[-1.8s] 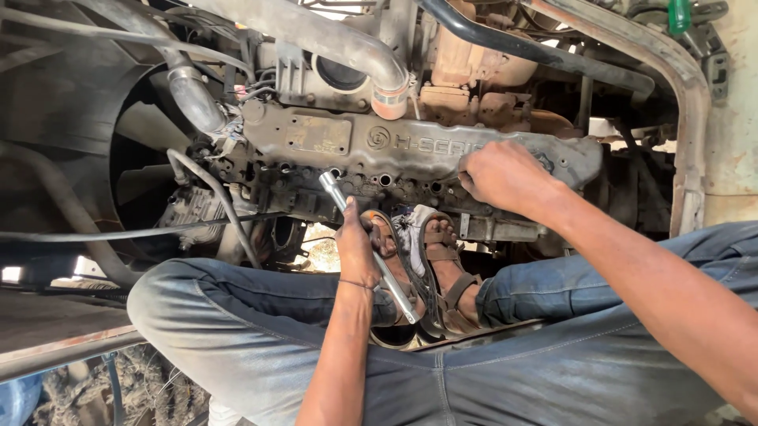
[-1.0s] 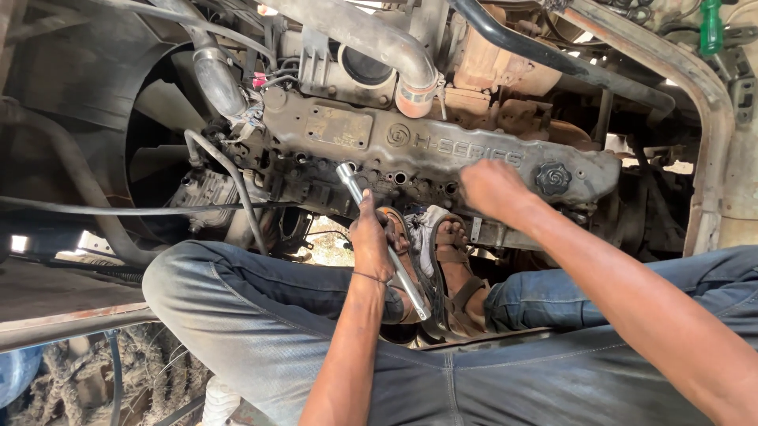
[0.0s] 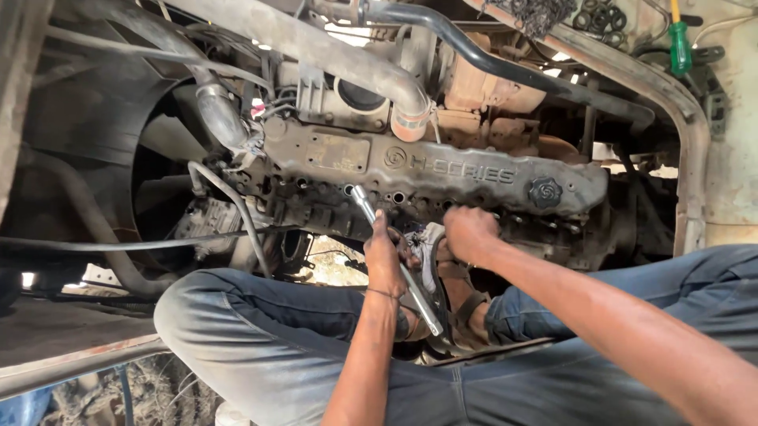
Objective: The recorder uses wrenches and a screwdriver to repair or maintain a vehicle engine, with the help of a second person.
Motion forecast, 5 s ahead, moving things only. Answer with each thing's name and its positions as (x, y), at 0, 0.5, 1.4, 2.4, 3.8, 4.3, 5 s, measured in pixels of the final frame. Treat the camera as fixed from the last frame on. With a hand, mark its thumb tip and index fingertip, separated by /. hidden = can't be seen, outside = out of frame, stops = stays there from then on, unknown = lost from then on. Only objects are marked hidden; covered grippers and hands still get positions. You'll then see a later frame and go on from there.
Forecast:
chrome socket wrench: (397, 260) (397, 268) (398, 262) (398, 264) (385, 248) (387, 254) (383, 256)
left hand: (375, 213)/(392, 239) (377, 218)/(392, 244) (379, 212)/(396, 240) (379, 214)/(396, 242) (367, 197)/(382, 221) (363, 202)/(382, 230) (359, 205)/(380, 234)
right hand: (456, 235)/(462, 223) (471, 229)/(470, 230) (472, 219)/(471, 219) (488, 217)/(489, 212) (466, 213)/(473, 214) (458, 190)/(471, 185) (469, 205)/(474, 209)

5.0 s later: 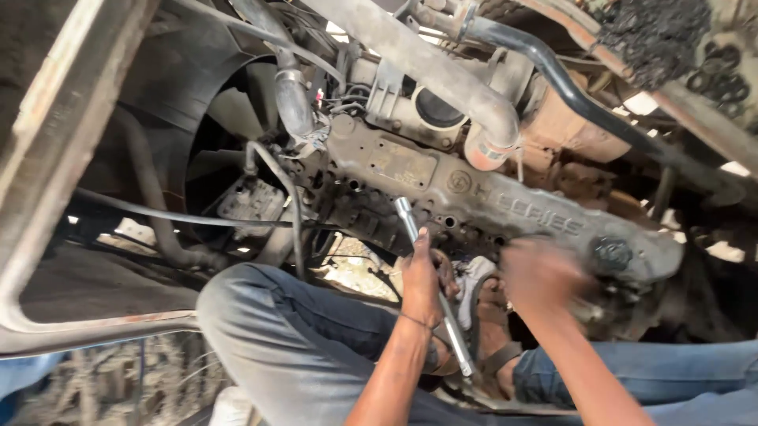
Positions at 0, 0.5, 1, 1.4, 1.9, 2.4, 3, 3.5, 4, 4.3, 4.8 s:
chrome socket wrench: (435, 288) (429, 285) (430, 289) (426, 282) (444, 292) (444, 289) (460, 312) (453, 313) (461, 295) (481, 281) (498, 266)
long black-handled screwdriver: hidden hidden hidden (544, 272) (657, 293) (648, 295) (602, 308) (614, 312) (600, 330) (552, 317) (581, 307)
left hand: (421, 230)/(436, 263) (410, 230)/(426, 261) (415, 230)/(431, 261) (413, 231)/(426, 263) (453, 239)/(456, 261) (460, 242)/(464, 253) (489, 293)/(500, 266) (502, 315)/(505, 287) (493, 282)/(502, 270) (497, 243)/(512, 238) (547, 259)/(541, 245)
right hand: (536, 256)/(538, 260) (513, 263)/(515, 262) (516, 275)/(518, 269) (553, 298)/(554, 278) (720, 327)/(711, 311) (724, 332)/(703, 319) (691, 325)/(668, 316) (708, 332)/(685, 318) (708, 369)/(691, 352) (667, 356)/(660, 345) outside/(744, 322)

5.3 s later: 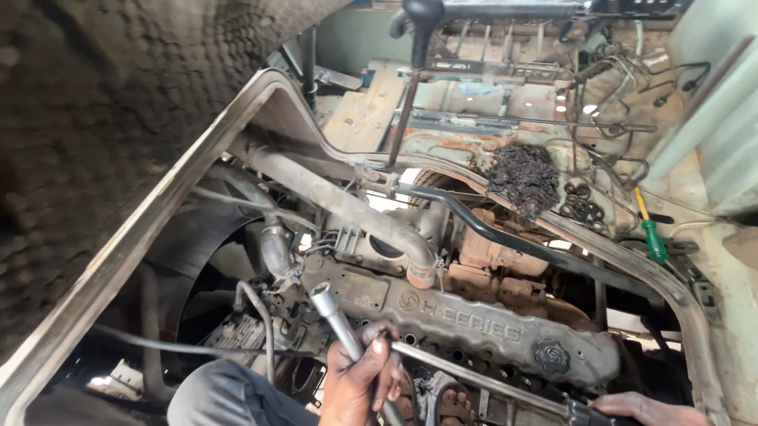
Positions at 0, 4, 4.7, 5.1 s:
chrome socket wrench: (359, 359) (476, 207) (346, 369) (359, 371)
long black-handled screwdriver: (521, 395) hidden (502, 342) hidden
left hand: (386, 340)/(399, 334) (490, 170)/(499, 181) (339, 325)/(357, 334) (345, 318)/(362, 328)
right hand: (635, 407)/(608, 402) (701, 421)/(720, 405) (519, 354)/(521, 351) (485, 333)/(486, 336)

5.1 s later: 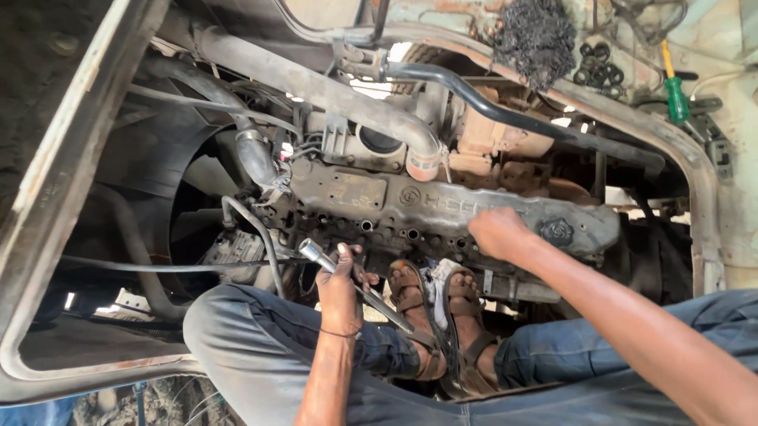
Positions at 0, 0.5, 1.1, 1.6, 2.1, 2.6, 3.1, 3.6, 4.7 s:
chrome socket wrench: (365, 293) (369, 295) (372, 295) (365, 293) (366, 293) (371, 300) (371, 298) (369, 292) (451, 260)
long black-handled screwdriver: hidden hidden hidden (557, 210) (580, 234) (552, 258) (550, 253) (572, 240) hidden
left hand: (341, 245)/(361, 251) (348, 245)/(369, 253) (356, 247)/(375, 254) (340, 248)/(360, 254) (345, 248)/(362, 254) (345, 254)/(367, 261) (343, 254)/(366, 260) (344, 242)/(363, 250) (444, 207)/(462, 226)
right hand: (486, 234)/(487, 236) (473, 270)/(473, 269) (474, 242)/(478, 235) (565, 221)/(567, 204) (592, 244)/(592, 229) (576, 265)/(572, 248) (573, 258)/(572, 239) (590, 250)/(586, 233) (624, 236)/(620, 235)

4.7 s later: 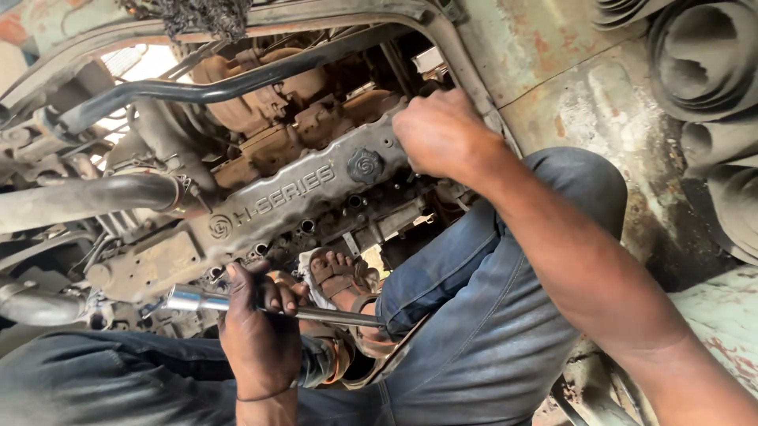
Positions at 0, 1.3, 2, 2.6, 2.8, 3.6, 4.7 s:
chrome socket wrench: (278, 311) (251, 245) (257, 228) (244, 239) (240, 247) (286, 278) (239, 275)
long black-handled screwdriver: hidden hidden hidden hidden (399, 176) (414, 181) (425, 173)
left hand: (227, 269)/(266, 266) (202, 194)/(248, 198) (208, 182)/(254, 186) (199, 204)/(241, 199) (194, 218)/(239, 211) (242, 254)/(278, 249) (182, 226)/(229, 228)
right hand: (423, 144)/(422, 144) (419, 192)/(417, 193) (403, 203)/(402, 197) (402, 196)/(409, 192) (405, 184)/(420, 180) (407, 183)/(418, 183) (453, 180)/(446, 180)

